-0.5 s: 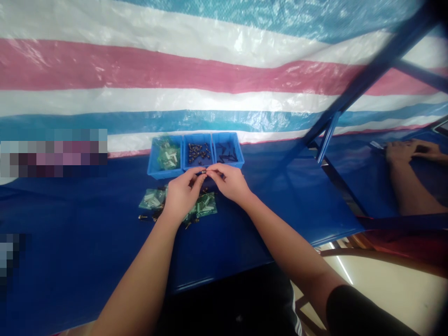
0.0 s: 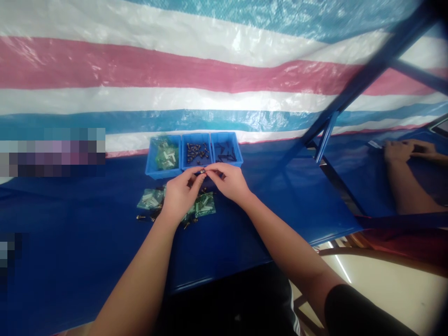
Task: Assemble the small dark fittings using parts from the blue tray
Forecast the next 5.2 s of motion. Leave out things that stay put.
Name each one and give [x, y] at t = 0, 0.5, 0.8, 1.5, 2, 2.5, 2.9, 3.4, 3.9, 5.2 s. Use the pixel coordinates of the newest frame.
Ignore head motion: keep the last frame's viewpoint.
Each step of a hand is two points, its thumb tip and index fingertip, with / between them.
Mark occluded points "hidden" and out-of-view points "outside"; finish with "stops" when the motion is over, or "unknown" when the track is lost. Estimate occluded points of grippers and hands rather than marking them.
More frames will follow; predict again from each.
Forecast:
left hand: [204, 176]/[203, 169] [204, 176]/[202, 169] [203, 176]/[203, 168] [204, 178]/[205, 169] [201, 176]/[203, 171] [197, 174]/[199, 169] [195, 173]/[198, 169] [197, 173]/[200, 170] [199, 175]/[201, 170] [203, 178]/[204, 174]
right hand: [209, 172]/[204, 171] [208, 172]/[204, 172] [209, 171]/[205, 175] [205, 173]/[207, 174] [206, 175]/[207, 172] [209, 170]/[208, 156] [213, 176]/[209, 174] [218, 195]/[214, 193] [216, 188]/[216, 185] [203, 174]/[208, 174]

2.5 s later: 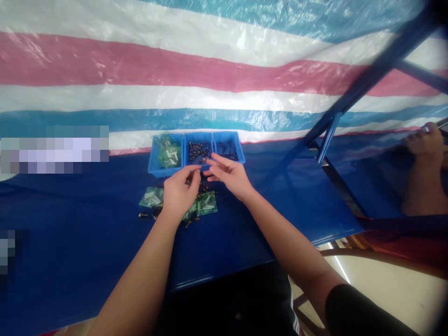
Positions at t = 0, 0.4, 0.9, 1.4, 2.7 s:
right hand: [210, 169]/[209, 156] [214, 175]/[210, 173] [219, 195]/[215, 192] [217, 187]/[217, 185] [205, 173]/[209, 173]

